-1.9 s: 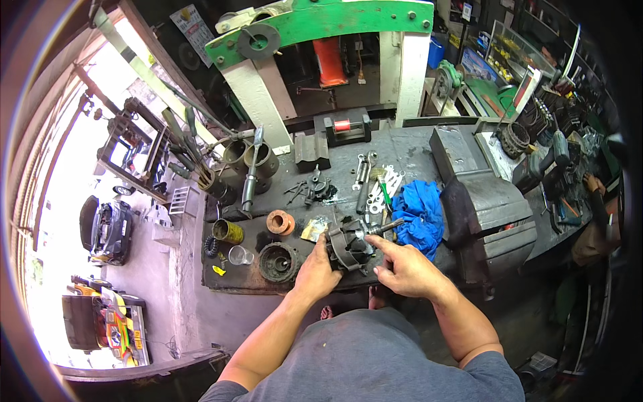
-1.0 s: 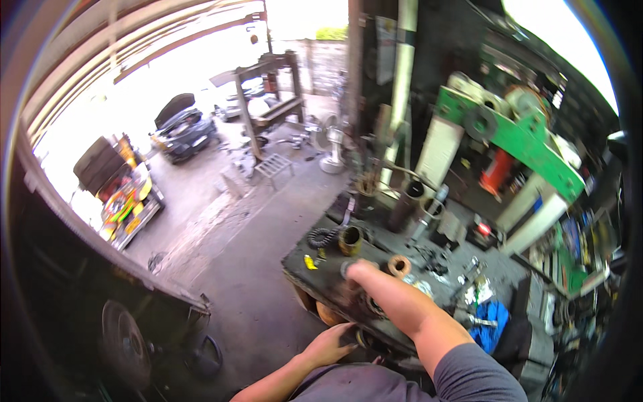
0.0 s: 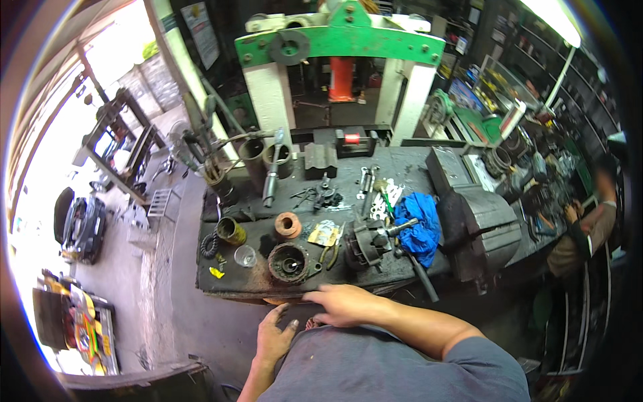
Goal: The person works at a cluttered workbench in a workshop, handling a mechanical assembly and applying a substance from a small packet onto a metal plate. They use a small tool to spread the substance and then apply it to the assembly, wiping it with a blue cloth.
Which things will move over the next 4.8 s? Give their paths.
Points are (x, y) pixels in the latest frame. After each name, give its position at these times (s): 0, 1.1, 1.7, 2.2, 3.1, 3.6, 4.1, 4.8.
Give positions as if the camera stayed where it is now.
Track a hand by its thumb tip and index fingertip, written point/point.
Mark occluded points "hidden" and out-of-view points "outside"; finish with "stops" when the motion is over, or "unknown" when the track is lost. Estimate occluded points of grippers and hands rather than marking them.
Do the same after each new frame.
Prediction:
left hand: (297, 322)/(286, 304) (352, 267)/(335, 224) (355, 265)/(338, 228) stops
right hand: (319, 318)/(308, 298) (409, 243)/(384, 231) (409, 241)/(379, 233) stops

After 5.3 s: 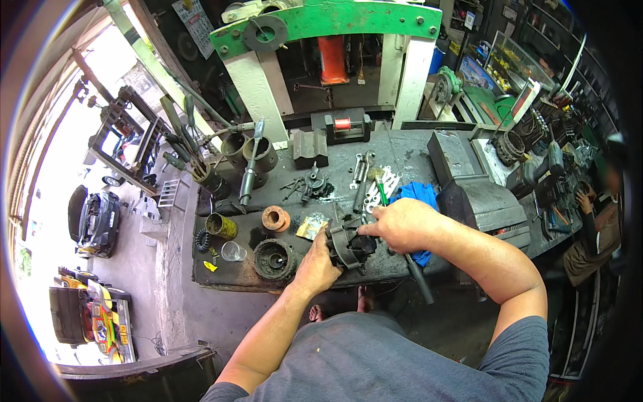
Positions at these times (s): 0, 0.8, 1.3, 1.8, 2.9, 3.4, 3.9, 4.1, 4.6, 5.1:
metal alternator housing with rotor shaft: (349, 243) (351, 242) (346, 242) (342, 241) (338, 230) (347, 241) (352, 238) (349, 237) (347, 238) (334, 243)
blue cloth: (417, 195) (417, 195) (413, 210) (422, 205) (422, 205) (422, 205) (422, 205) (422, 205) (422, 205) (411, 215)
left hand: (343, 265)/(322, 224) (342, 265)/(324, 224) (341, 264)/(320, 223) (330, 262)/(326, 229) (345, 242)/(330, 212) (343, 256)/(332, 222) (338, 262)/(342, 227) (338, 253)/(326, 221) (339, 257)/(327, 225) (315, 274)/(296, 236)
right hand: (392, 240)/(363, 233) (406, 202)/(393, 175) (411, 227)/(417, 227) (400, 218)/(401, 228) (383, 228)/(403, 227) (374, 238)/(386, 235) (378, 227)/(381, 225) (389, 226)/(387, 222) (387, 231)/(385, 218) (408, 231)/(415, 228)

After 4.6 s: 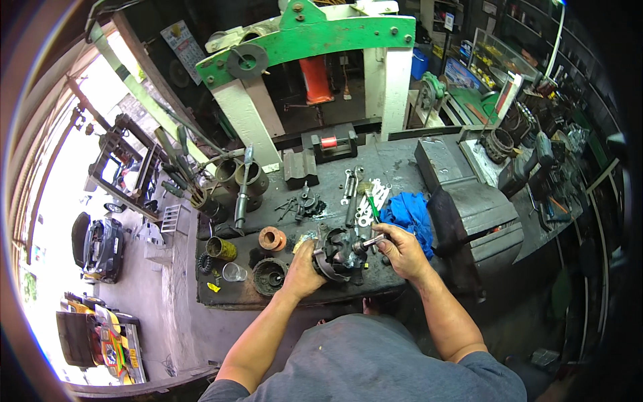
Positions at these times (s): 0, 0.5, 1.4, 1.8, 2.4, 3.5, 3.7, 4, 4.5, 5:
blue cloth: (408, 218) (403, 224) (403, 235) (402, 244) (399, 238) stops
left hand: (335, 271)/(320, 241) (313, 289)/(292, 254) (434, 254)/(430, 247) (394, 316)/(398, 290) (335, 271)/(332, 241) (341, 272)/(324, 248) (338, 279)/(317, 244) (332, 280)/(313, 241) (333, 281)/(310, 242) (321, 303)/(295, 275)
right hand: (376, 243)/(374, 230) (402, 240)/(409, 237) (446, 264)/(418, 258) (421, 251)/(421, 242) (375, 222)/(380, 237) (378, 222)/(384, 238) (378, 222)/(381, 238) (381, 224)/(377, 234) (382, 223)/(377, 227) (418, 209)/(417, 199)

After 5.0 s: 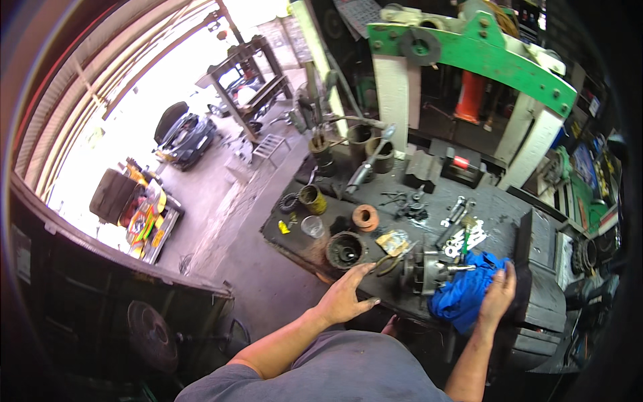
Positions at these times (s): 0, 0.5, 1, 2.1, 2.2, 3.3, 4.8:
stained yellow mixing card: (394, 242) (394, 242) (394, 242) (356, 234) (327, 227) (267, 219) (291, 238)
small bright yellow tube: (283, 227) (283, 227) (283, 227) (283, 227) (282, 226) (297, 237) (291, 251)
left hand: (375, 300)/(372, 263) (283, 295)/(282, 271) (262, 281)/(261, 261) (258, 226)/(265, 218) (269, 227)/(276, 225) (255, 214)/(264, 206) (283, 251)/(286, 252)
right hand: (500, 270)/(504, 260) (360, 276)/(361, 270) (404, 255)/(408, 261) (347, 248)/(341, 247) (320, 239)/(313, 236) (290, 235)/(296, 232) (283, 250)/(286, 256)

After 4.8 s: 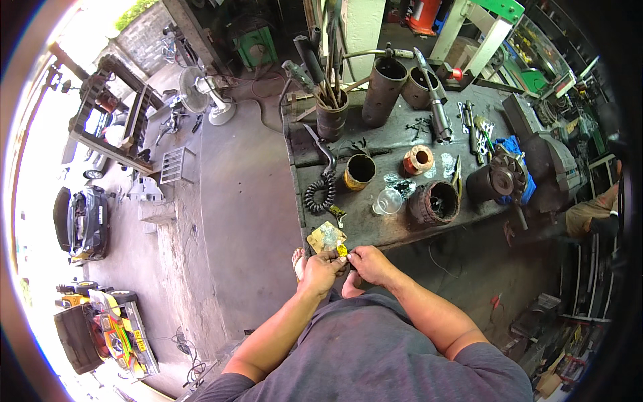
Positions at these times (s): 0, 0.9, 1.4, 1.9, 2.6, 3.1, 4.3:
small bright yellow tube: (342, 250) (334, 255) (330, 248) (344, 238) (347, 237) (347, 234) hidden
left hand: (344, 257)/(344, 255) (336, 262)/(334, 262) (332, 256)/(333, 252) (325, 252)/(315, 243) (326, 248)/(310, 239) (326, 247)/(312, 239) (322, 250)/(312, 239)
right hand: (346, 256)/(349, 259) (338, 262)/(340, 261) (332, 254)/(338, 254) (340, 244)/(339, 240) (351, 241)/(354, 239) (351, 236)/(354, 236) (346, 242)/(349, 242)

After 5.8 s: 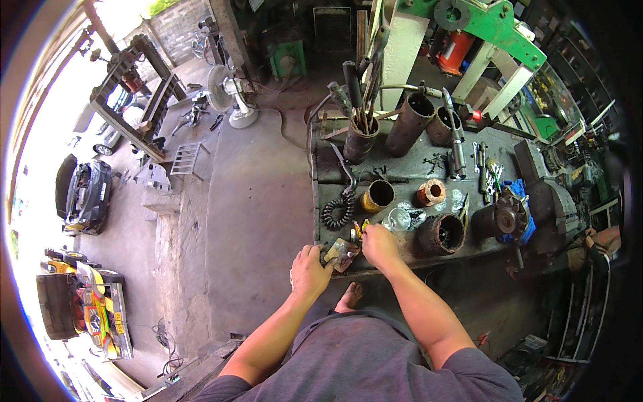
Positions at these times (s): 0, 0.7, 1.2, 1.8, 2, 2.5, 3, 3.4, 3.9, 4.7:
small black, yellow and red tube: (357, 231) (364, 250) (358, 250) (352, 264) (359, 261) (356, 268) (364, 261) (357, 259) (355, 261) (353, 263)
left hand: (334, 262)/(323, 249) (360, 249)/(363, 244) (359, 263)/(360, 255) (345, 274)/(344, 266) (350, 272)/(348, 264) (349, 276)/(351, 269) (339, 272)/(333, 261) (332, 268)/(326, 252) stops
right hand: (361, 236)/(363, 235) (369, 263)/(370, 265) (363, 269)/(365, 270) (356, 279)/(359, 276) (358, 272)/(363, 270) (357, 275)/(361, 274) (360, 265)/(358, 261) (357, 263)/(356, 260) (354, 264)/(356, 263) (355, 268)/(358, 269)

